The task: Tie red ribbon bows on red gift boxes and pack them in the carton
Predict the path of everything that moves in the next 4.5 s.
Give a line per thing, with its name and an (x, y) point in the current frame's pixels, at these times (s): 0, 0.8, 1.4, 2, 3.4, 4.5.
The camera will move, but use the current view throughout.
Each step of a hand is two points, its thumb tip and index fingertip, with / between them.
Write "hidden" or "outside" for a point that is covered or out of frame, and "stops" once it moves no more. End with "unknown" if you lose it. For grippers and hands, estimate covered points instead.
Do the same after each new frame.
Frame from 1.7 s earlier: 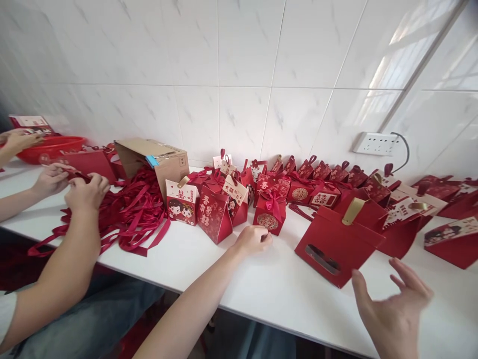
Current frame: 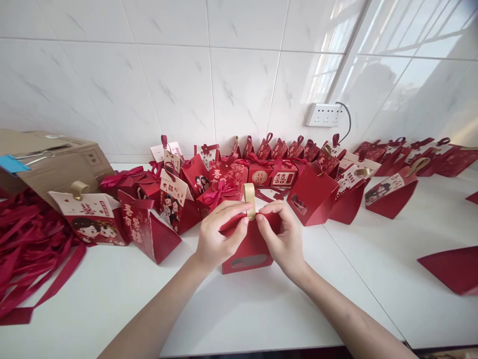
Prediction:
red gift box with clear window and gold handle: (248, 245) (251, 246) (253, 245) (266, 225) (268, 203) (264, 200)
left hand: (246, 217)/(254, 209) (247, 213)/(253, 207) (247, 214)/(254, 207) (242, 227)/(225, 193) (240, 219)/(237, 192) (220, 238)/(222, 192)
right hand: (261, 214)/(261, 217) (260, 213)/(260, 216) (267, 214)/(263, 215) (289, 208)/(281, 201) (303, 193)/(301, 227) (295, 219)/(281, 216)

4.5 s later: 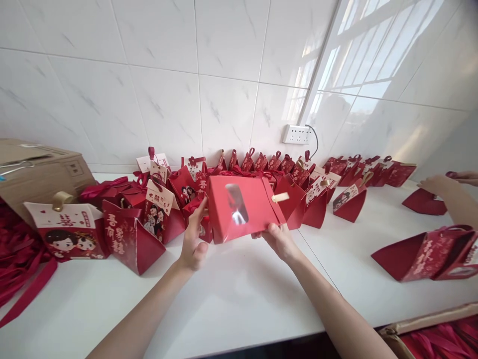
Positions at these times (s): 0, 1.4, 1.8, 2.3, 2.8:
red gift box with clear window and gold handle: (243, 207) (252, 205) (248, 211) (249, 205) (258, 209)
right hand: (269, 223)/(259, 221) (274, 215)/(270, 211) (271, 216)/(271, 208) (272, 213)/(270, 211) (285, 212)/(272, 216)

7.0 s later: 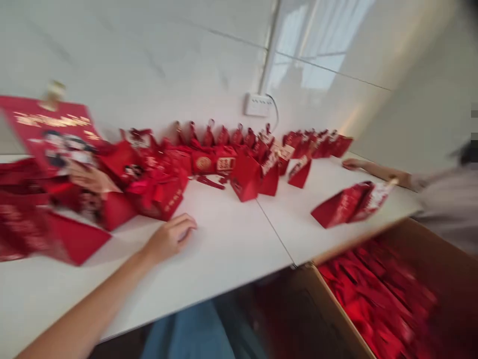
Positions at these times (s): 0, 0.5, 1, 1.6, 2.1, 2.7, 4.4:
red gift box with wedding couple picture and red flap: (56, 140) (56, 140) (56, 140) (56, 140) (56, 140) (56, 140) (49, 155)
left hand: (188, 228)/(194, 231) (180, 232)/(188, 232) (190, 235)/(192, 233) (197, 239)/(199, 239) (199, 241)/(200, 239) (200, 242)/(199, 241) unknown

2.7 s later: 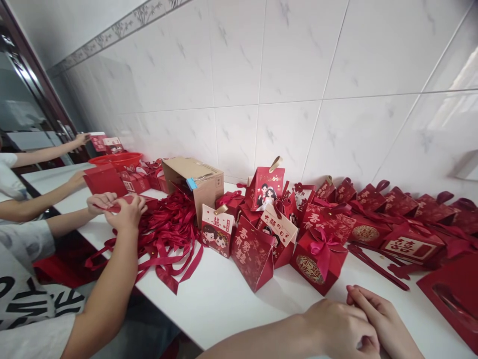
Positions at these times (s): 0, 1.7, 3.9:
red gift box with wedding couple picture and red flap: (267, 189) (263, 192) (425, 327)
left hand: (371, 353)/(368, 348) (131, 194)/(152, 208) (370, 316)/(363, 284)
right hand: (342, 290)/(353, 312) (269, 202)/(272, 198) outside

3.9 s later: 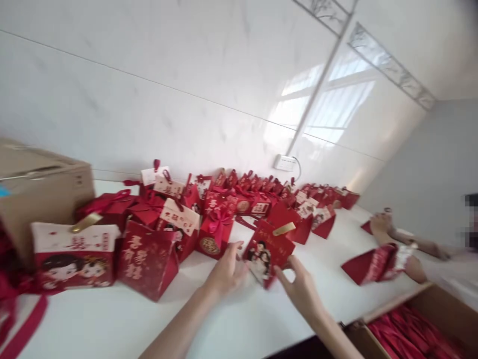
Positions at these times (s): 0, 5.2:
red gift box with gold characters and floral print: (147, 260) (294, 254)
left hand: (248, 264)/(244, 245) (243, 275)/(248, 279)
right hand: (279, 267)/(280, 270) (309, 235)/(316, 241)

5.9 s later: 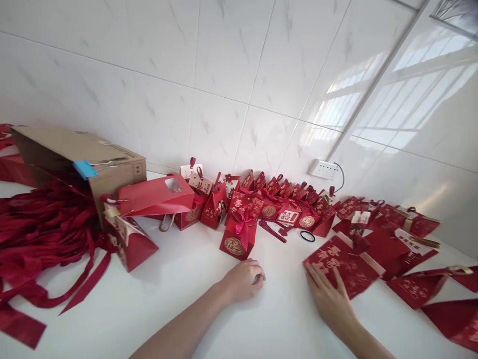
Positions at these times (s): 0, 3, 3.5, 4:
red gift box with gold characters and floral print: (342, 267) hidden hidden (406, 297)
red gift box with white flap and cartoon couple faces: (127, 237) (127, 237) (130, 238) (228, 236)
left hand: (260, 279)/(265, 284) (263, 283)/(266, 286) (261, 281)/(266, 291) (256, 269)/(256, 276)

